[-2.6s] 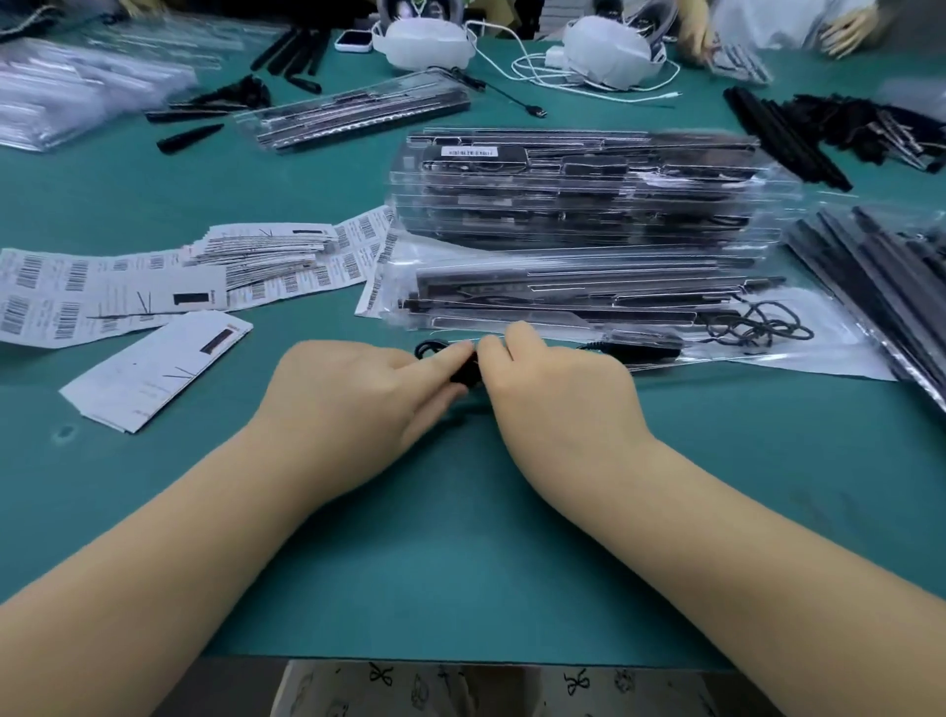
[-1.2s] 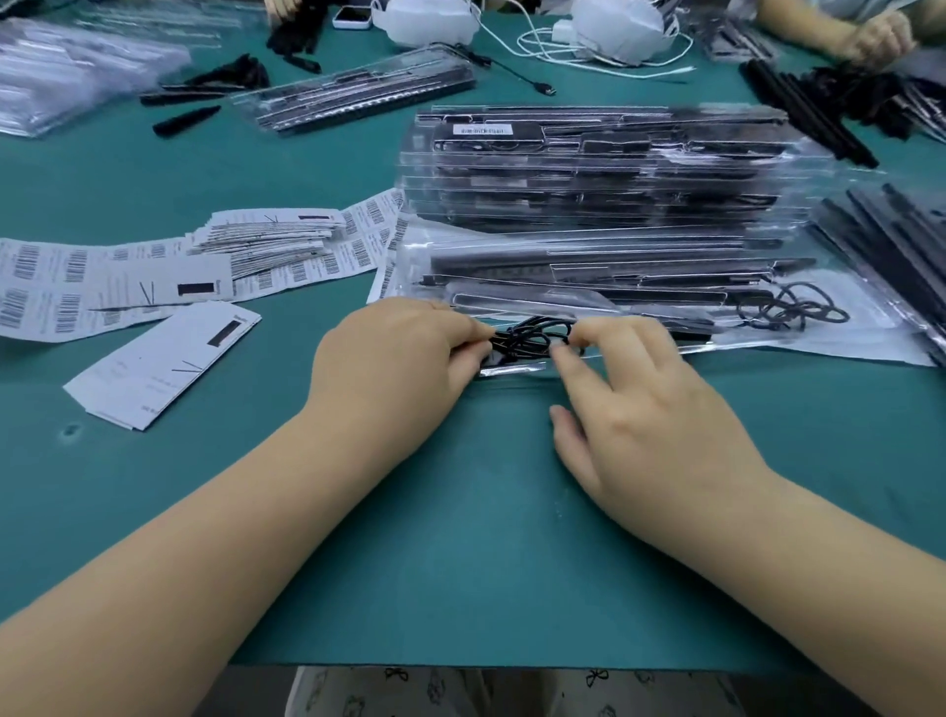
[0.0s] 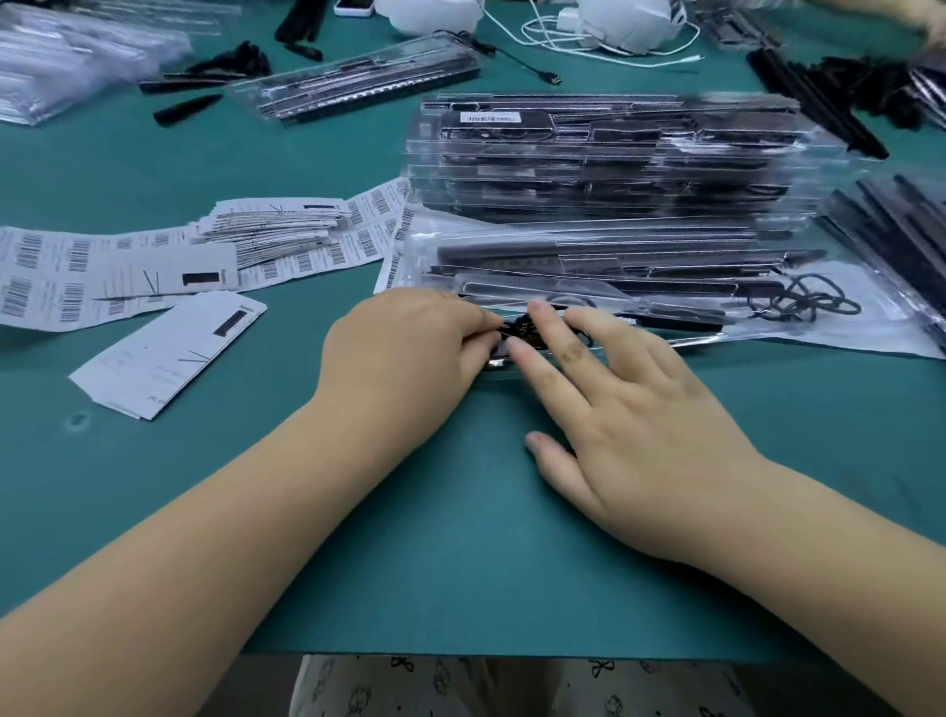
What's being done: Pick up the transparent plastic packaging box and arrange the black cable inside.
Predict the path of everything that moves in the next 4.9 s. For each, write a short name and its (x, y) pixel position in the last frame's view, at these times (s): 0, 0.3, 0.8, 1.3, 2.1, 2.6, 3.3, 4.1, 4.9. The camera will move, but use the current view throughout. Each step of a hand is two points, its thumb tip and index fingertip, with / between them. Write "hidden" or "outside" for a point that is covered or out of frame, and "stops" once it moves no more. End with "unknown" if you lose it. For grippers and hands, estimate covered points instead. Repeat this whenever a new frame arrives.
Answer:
coiled black USB cable: (525, 331) (528, 329) (500, 329) (539, 325) (545, 326) hidden hidden hidden (523, 320)
left hand: (494, 319)/(506, 310) (497, 319)/(504, 308) (469, 321)/(456, 284) (478, 327)/(498, 300) (543, 335)/(486, 323) (636, 310)/(650, 266) (650, 308)/(663, 275) (654, 333)/(677, 296) (296, 254)/(266, 244)
right hand: (538, 426)/(537, 352) (537, 432)/(507, 306) (512, 437)/(520, 304) (535, 445)/(526, 313) (689, 404)/(691, 359) (698, 410)/(702, 347) (703, 398)/(692, 337) (748, 365)/(711, 347) (712, 382)/(683, 327)

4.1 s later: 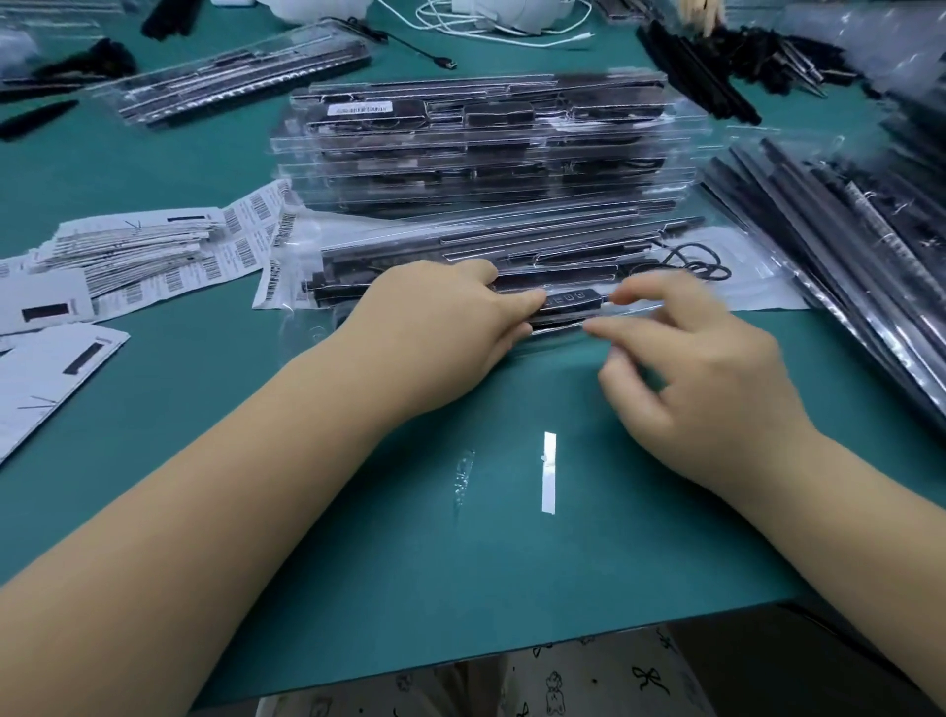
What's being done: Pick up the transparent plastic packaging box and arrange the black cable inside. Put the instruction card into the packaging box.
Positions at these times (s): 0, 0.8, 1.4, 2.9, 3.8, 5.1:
white instruction card: (41, 381) (41, 381) (59, 398) (418, 386) (417, 360) (401, 320)
left hand: (537, 317)/(562, 277) (159, 273)/(127, 265) (96, 398)/(70, 380) (364, 375)/(376, 385) (370, 351)/(367, 370) (439, 410)/(407, 315)
right hand: (621, 340)/(593, 324) (604, 357)/(573, 306) (608, 343)/(578, 306) (468, 341)/(485, 290) (487, 295)/(518, 307) (470, 319)/(500, 303)

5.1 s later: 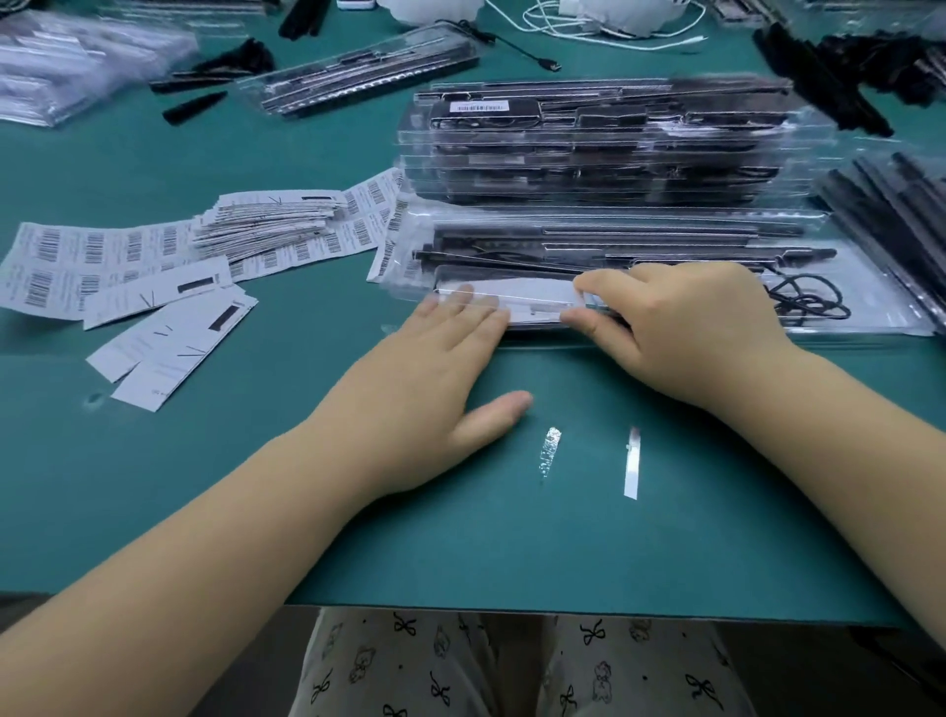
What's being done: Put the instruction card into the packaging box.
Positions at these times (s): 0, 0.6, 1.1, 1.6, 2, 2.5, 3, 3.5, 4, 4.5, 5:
transparent plastic packaging box with black lamp parts: (628, 273) (633, 272) (632, 275) (628, 277) (623, 277) (619, 271) (622, 271) (622, 277) (622, 279) (612, 275) (609, 276)
coiled black USB cable: (500, 306) (500, 306) (500, 306) (500, 306) (500, 306) (500, 306) (505, 319) (515, 326) (515, 326) (491, 311) (485, 307)
left hand: (535, 387)/(508, 298) (464, 297)/(469, 265) (489, 350)/(480, 266) (492, 293)/(498, 266) (493, 294)/(504, 248) (492, 287)/(499, 280) (497, 283)/(509, 269) (492, 311)/(510, 278) (473, 312)/(493, 279) (475, 293)/(480, 264) (476, 287)/(484, 263)
right hand: (568, 307)/(593, 297) (578, 296)/(611, 308) (578, 291)/(602, 300) (569, 311)/(584, 300) (570, 339)/(567, 326) (528, 382)/(533, 274) (536, 379)/(539, 327) (563, 310)/(548, 295) (571, 306)/(567, 293) (524, 386)/(524, 326) (518, 388)/(527, 326)

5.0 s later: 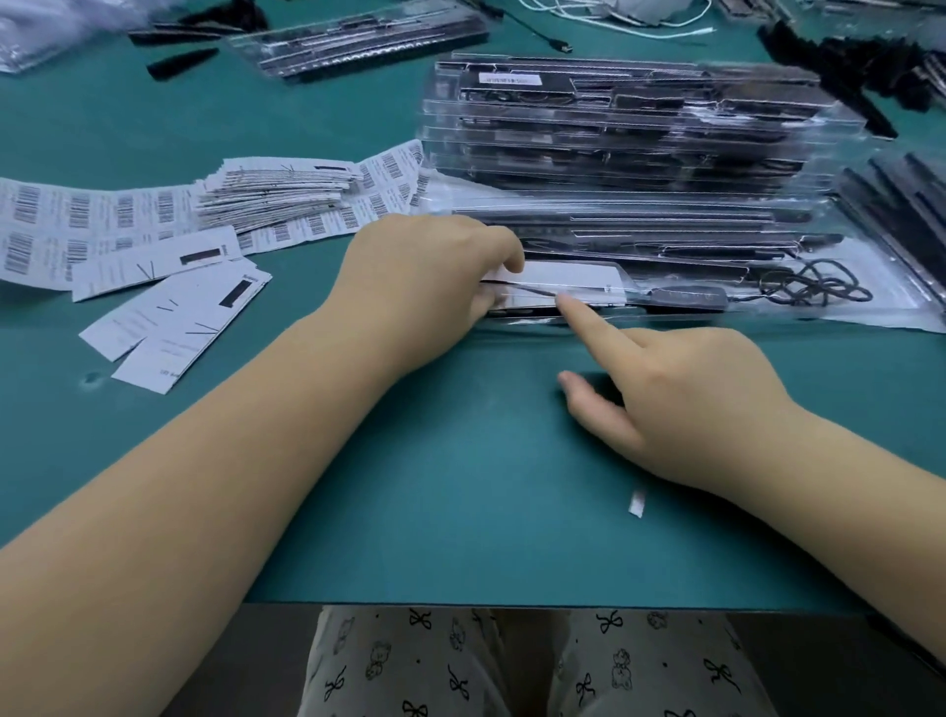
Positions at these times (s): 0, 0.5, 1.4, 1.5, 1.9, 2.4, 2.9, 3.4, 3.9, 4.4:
transparent plastic packaging box with black lamp parts: (647, 263) (651, 263) (688, 294) (687, 293) (689, 294) (689, 292) (691, 290) (698, 296) (704, 276) (664, 310)
white instruction card: (550, 285) (551, 284) (562, 304) (563, 304) (549, 301) (544, 297) (543, 294) (542, 301) (551, 282) (515, 334)
left hand: (512, 269)/(519, 245) (516, 281)/(521, 252) (488, 322)/(529, 276) (493, 321)/(526, 277) (488, 351)/(517, 301) (447, 256)/(429, 282) (462, 284)/(466, 277) (461, 252)/(458, 274) (454, 258)/(460, 240) (459, 239)/(465, 268)
right hand: (562, 376)/(564, 313) (554, 379)/(554, 271) (596, 376)/(578, 351) (597, 365)/(572, 350) (571, 301)/(566, 238) (570, 304)/(560, 233) (569, 306)/(567, 225) (566, 310)/(566, 230) (691, 235)/(725, 184) (640, 274)/(650, 210)

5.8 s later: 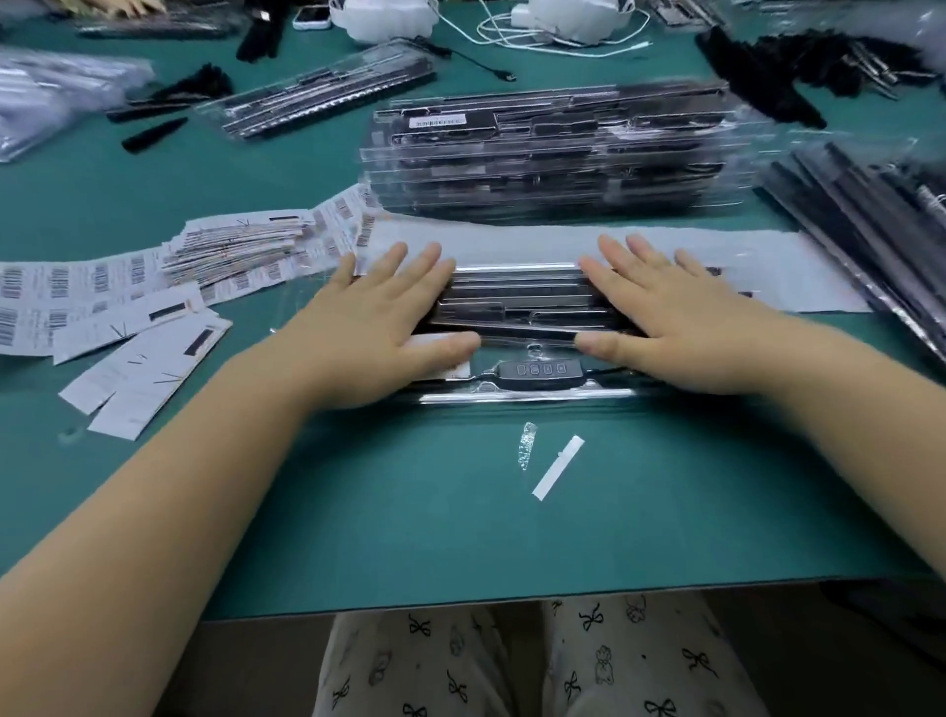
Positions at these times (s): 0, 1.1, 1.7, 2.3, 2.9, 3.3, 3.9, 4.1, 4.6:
transparent plastic packaging box with black lamp parts: (540, 328) (537, 328) (530, 322) (552, 318) (566, 333) (564, 268) (559, 294) (555, 339) (559, 348)
coiled black USB cable: hidden hidden hidden hidden hidden hidden hidden (397, 286) (421, 291)
white instruction card: (436, 362) (396, 359) (394, 353) (416, 354) (416, 371) (396, 339) hidden hidden hidden
left hand: (469, 333)/(452, 249) (266, 265)/(271, 256) (306, 251)/(311, 275) (297, 229)/(315, 263) (359, 265)/(349, 292) (329, 239)/(336, 212) (323, 290)/(301, 253) (312, 371)/(333, 322) (430, 288)/(352, 334)
right hand: (586, 341)/(576, 252) (582, 319)/(613, 244) (584, 320)/(620, 233) (733, 208)/(773, 216) (746, 232)/(747, 262) (805, 130)/(799, 175) (818, 298)/(814, 262) (791, 384)/(741, 362) (769, 376)/(724, 335)

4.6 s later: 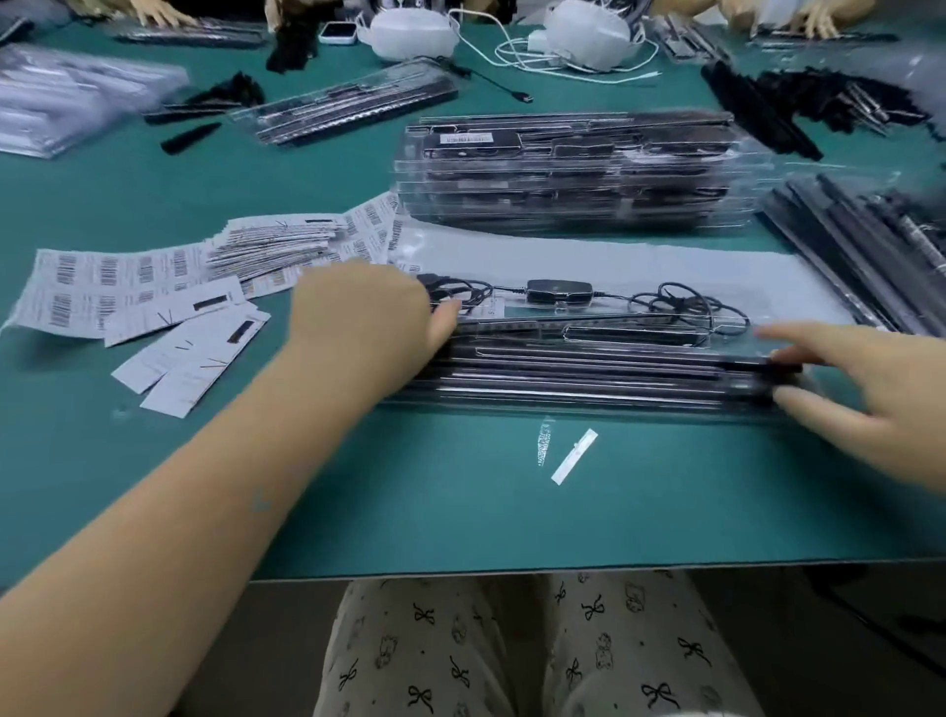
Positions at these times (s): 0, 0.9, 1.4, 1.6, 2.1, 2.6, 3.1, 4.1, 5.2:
transparent plastic packaging box with black lamp parts: (576, 349) (570, 343) (562, 342) (560, 338) (553, 346) (557, 333) (564, 333) (575, 367) (509, 391)
coiled black USB cable: (452, 293) (474, 290) (437, 289) (436, 280) (424, 297) (436, 267) (437, 272) (436, 327) hidden
white instruction card: hidden hidden (484, 304) (490, 299) (484, 312) hidden hidden (489, 334) (424, 345)
left hand: (460, 290)/(385, 330) (498, 297)/(489, 260) (348, 244)/(346, 256) (350, 242)/(351, 247) (365, 279)/(365, 234) (360, 254)/(372, 261) (369, 266)/(367, 266) (447, 264)/(460, 257) (484, 389)/(423, 301)
right hand: (766, 380)/(726, 343) (584, 330)/(566, 268) (576, 337)/(563, 269) (577, 334)/(566, 264) (580, 350)/(560, 275) (588, 330)/(575, 256) (588, 333)/(578, 248) (725, 251)/(724, 278) (613, 297)/(611, 266)

